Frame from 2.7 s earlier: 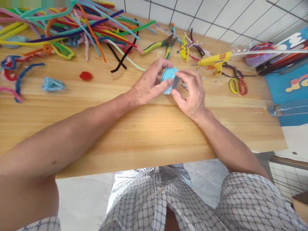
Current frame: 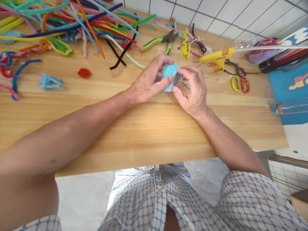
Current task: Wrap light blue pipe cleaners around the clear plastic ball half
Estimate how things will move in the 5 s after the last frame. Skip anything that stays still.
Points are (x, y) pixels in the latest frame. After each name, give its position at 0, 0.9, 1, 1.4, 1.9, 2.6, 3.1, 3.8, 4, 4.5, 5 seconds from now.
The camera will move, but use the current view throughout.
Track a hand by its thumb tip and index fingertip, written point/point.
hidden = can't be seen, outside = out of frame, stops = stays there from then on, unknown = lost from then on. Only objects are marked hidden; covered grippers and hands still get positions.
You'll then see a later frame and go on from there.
left hand: (173, 82)/(175, 64) (172, 82)/(177, 62) (172, 81)/(176, 63) (173, 81)/(176, 64) (174, 80)/(175, 64) (173, 81)/(175, 65) (172, 80)/(175, 68) (171, 83)/(176, 67) (172, 87)/(176, 68) stops

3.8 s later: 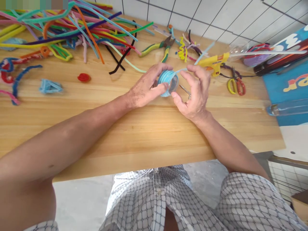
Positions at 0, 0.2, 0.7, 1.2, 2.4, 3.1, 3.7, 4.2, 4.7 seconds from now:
left hand: (168, 87)/(173, 72) (170, 91)/(173, 72) (171, 92)/(174, 73) (171, 90)/(172, 72) (170, 90)/(173, 72) (169, 87)/(170, 71) (166, 84)/(167, 70) stops
right hand: (171, 96)/(176, 73) (169, 97)/(172, 76) (168, 97)/(169, 77) (168, 96)/(168, 77) (169, 95)/(168, 77) (167, 95)/(168, 75) (167, 93)/(165, 73) (172, 91)/(169, 75) (222, 71)/(221, 72)

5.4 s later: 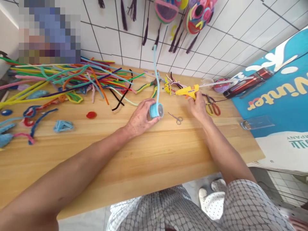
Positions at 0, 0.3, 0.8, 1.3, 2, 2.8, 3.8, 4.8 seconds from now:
clear plastic ball half wrapped with light blue pipe cleaner: (156, 111) (156, 109) (156, 111) (157, 110) (156, 111) (156, 112) (162, 107) (165, 107)
yellow hot glue gun: (189, 92) (186, 102) (188, 98) (193, 94) outside hidden (179, 100) (185, 108)
left hand: (158, 117)/(157, 103) (159, 116)/(158, 102) (159, 116)/(158, 103) (159, 116)/(158, 102) (159, 116)/(158, 103) (160, 118)/(158, 104) (164, 114)/(159, 100) (165, 116)/(170, 102)
right hand: (188, 98)/(190, 95) (180, 104)/(183, 97) (184, 103)/(184, 96) (191, 100)/(195, 96) outside unknown

